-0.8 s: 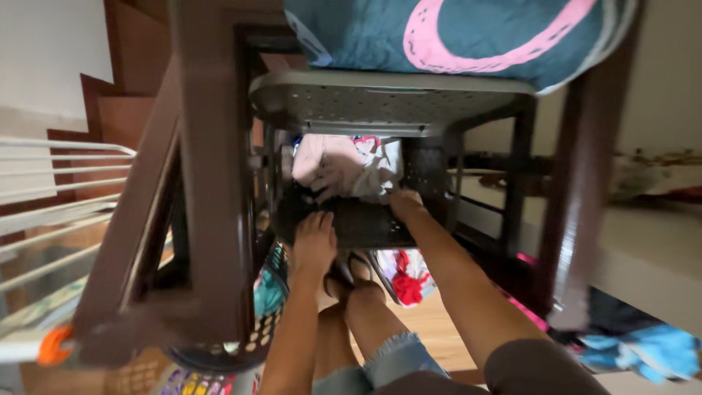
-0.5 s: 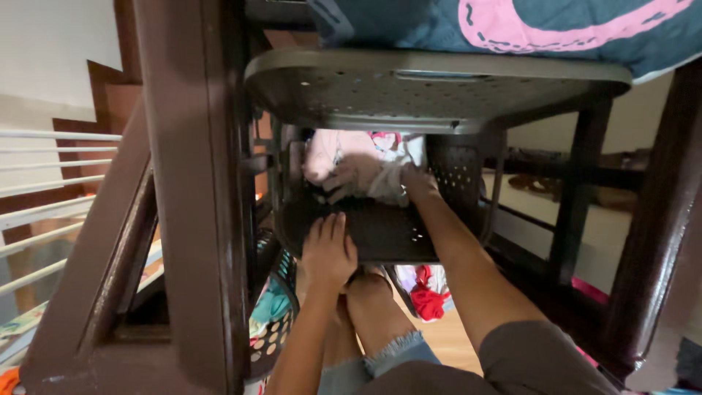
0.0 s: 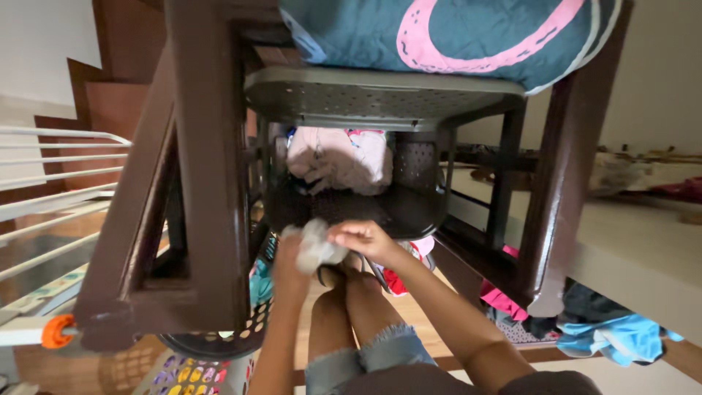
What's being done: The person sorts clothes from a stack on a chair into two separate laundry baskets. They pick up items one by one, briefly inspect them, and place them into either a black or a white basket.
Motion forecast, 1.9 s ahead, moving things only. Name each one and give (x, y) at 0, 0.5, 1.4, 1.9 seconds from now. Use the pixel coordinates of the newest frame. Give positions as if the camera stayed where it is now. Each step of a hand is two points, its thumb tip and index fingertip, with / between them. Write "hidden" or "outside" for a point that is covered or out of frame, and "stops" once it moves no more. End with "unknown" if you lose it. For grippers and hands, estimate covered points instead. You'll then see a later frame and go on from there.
pale pink garment: (319, 157) (314, 153) (312, 260) (305, 212)
left hand: (309, 257)/(302, 239) (253, 291)/(238, 275) (306, 247)/(303, 227) (294, 240)/(291, 234)
right hand: (341, 243)/(335, 241) (314, 155)/(308, 152) (322, 295)/(314, 275) (348, 192)/(348, 190)

